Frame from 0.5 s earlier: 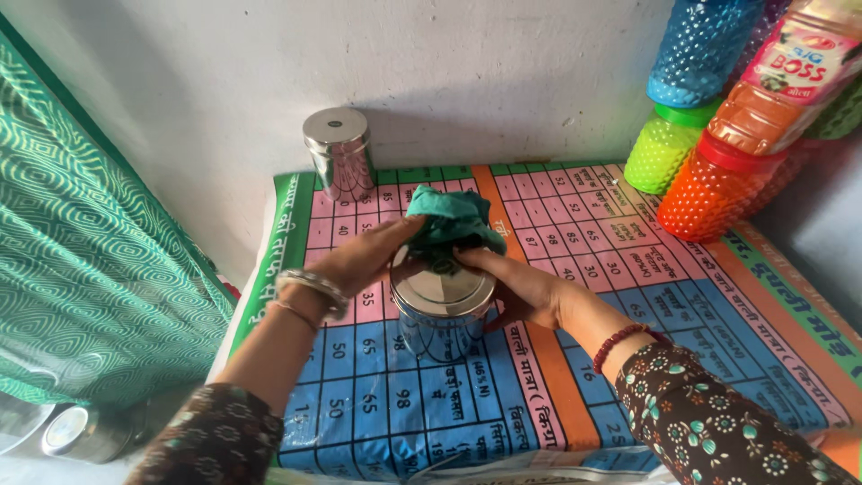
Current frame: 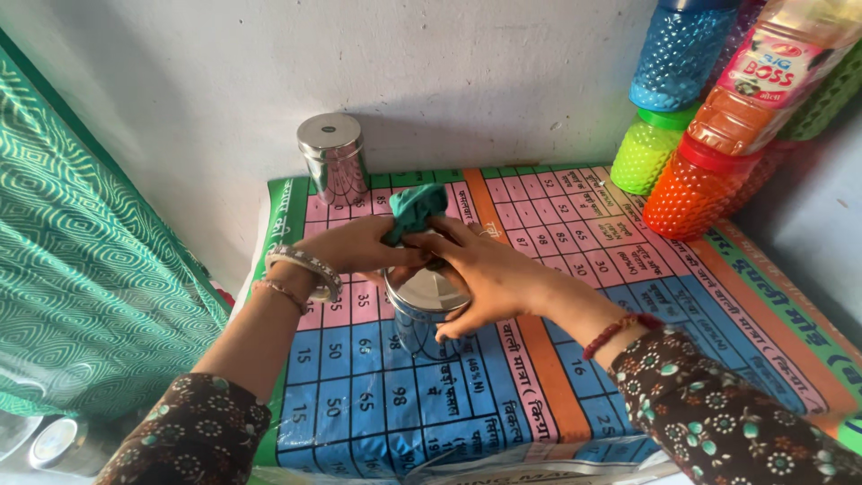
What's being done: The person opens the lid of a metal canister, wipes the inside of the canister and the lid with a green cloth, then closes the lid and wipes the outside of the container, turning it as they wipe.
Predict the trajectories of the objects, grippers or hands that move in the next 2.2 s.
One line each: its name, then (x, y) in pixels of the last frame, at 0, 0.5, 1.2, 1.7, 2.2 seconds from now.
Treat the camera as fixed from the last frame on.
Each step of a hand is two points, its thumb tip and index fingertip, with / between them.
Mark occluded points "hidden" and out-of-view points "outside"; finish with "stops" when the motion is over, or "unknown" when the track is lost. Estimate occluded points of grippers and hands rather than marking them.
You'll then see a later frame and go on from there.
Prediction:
steel canister with lid: (431, 307) (422, 276) (417, 274) (433, 281) (445, 274)
green cloth: (416, 212) (377, 258) (377, 304) (388, 295) (391, 232)
left hand: (428, 255)/(410, 272) (387, 263)/(384, 260) (381, 277)/(387, 266) (400, 264)/(405, 272) (380, 221)/(386, 219)
right hand: (450, 340)/(413, 235) (414, 321)/(423, 213) (414, 314)/(393, 221) (421, 272)/(418, 215) (460, 225)/(443, 211)

